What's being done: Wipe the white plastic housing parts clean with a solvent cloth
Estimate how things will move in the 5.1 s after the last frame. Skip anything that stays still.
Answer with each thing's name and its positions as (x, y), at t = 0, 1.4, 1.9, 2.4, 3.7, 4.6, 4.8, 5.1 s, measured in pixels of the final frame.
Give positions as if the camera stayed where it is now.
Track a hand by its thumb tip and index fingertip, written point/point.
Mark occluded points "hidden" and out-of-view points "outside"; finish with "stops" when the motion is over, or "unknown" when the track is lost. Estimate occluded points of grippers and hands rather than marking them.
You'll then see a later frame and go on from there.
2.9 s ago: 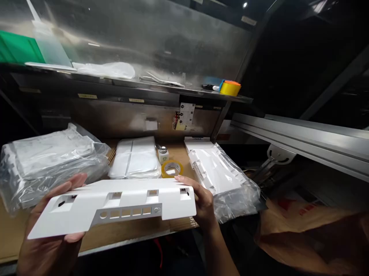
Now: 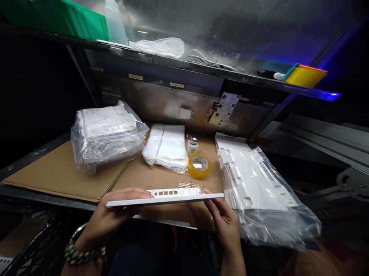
white plastic housing: (166, 199) hidden (133, 173) (136, 169) (151, 178) (153, 182) (160, 172) (158, 176)
small white cloth: (198, 166) (197, 140) (201, 139) (195, 138) (163, 174) (195, 166) (196, 172) (184, 190)
right hand: (207, 202)/(205, 192) (191, 140)/(196, 139) (195, 138)/(200, 137) (194, 137)/(196, 137) (167, 176)/(163, 173) (195, 172)/(193, 165) (195, 176)/(194, 169) (185, 196)/(184, 187)

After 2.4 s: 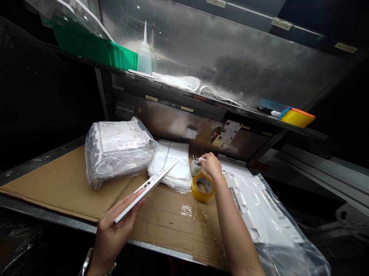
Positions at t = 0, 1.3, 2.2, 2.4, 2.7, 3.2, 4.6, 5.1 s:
white plastic housing: (148, 189) (163, 200) (167, 206) (175, 196) (168, 198) (164, 195) (143, 223) (158, 219)
small white cloth: (201, 159) (181, 199) (210, 192) (211, 199) (196, 216) (156, 240) (213, 189) (214, 188)
left hand: (141, 206)/(142, 194) (151, 222)/(163, 212) (155, 218)/(160, 210) (159, 211)/(152, 179) (142, 190)/(154, 183) (148, 187)/(143, 174) (103, 205)/(129, 203) (134, 206)/(134, 187)
right hand: (200, 158)/(202, 158) (183, 201)/(180, 197) (210, 198)/(206, 191) (209, 203)/(208, 196) (196, 224)/(195, 213) (157, 244)/(153, 235) (213, 191)/(210, 186) (210, 188)/(209, 184)

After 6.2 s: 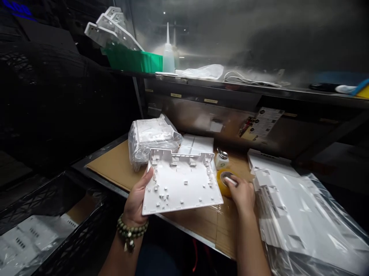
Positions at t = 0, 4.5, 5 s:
white plastic housing: (182, 182) (257, 222) (291, 223)
clear plastic bag: hidden (246, 196) (290, 216)
left hand: (153, 170)/(161, 164) (212, 190)/(232, 183) unknown
right hand: (227, 178)/(230, 176) (280, 246)/(280, 238) unknown

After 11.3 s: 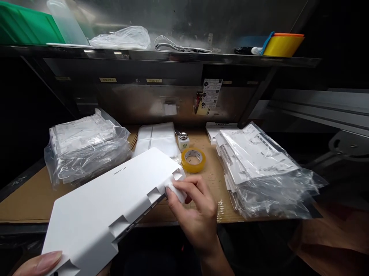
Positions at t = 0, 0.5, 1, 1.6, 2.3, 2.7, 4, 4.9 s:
white plastic housing: hidden hidden (119, 210) (121, 209) (122, 208) (133, 196) (140, 194) (139, 188)
small white cloth: (176, 191) (159, 207) (202, 183) (156, 199) (145, 211) (209, 192) (147, 213) (130, 229)
right hand: (174, 190)/(171, 185) (161, 209)/(159, 202) (201, 184)/(202, 179) (153, 198)/(150, 194) (145, 212)/(140, 206) (210, 187)/(212, 184) (147, 219)/(143, 216) (141, 227)/(135, 220)

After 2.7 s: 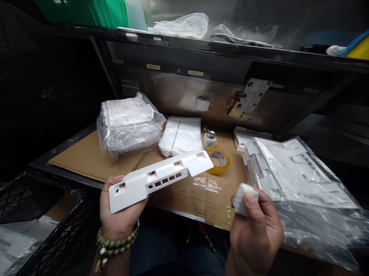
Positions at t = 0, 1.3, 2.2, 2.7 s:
white plastic housing: (160, 179) (170, 178) (170, 173) (166, 169)
small white cloth: (244, 199) (182, 198) (165, 208) (224, 194)
left hand: (125, 178)/(122, 176) (136, 175)/(138, 169) (131, 164)/(156, 154) (103, 174)/(139, 156)
right hand: (248, 195)/(248, 192) (181, 204)/(180, 200) (173, 209)/(171, 201) (222, 195)/(219, 191)

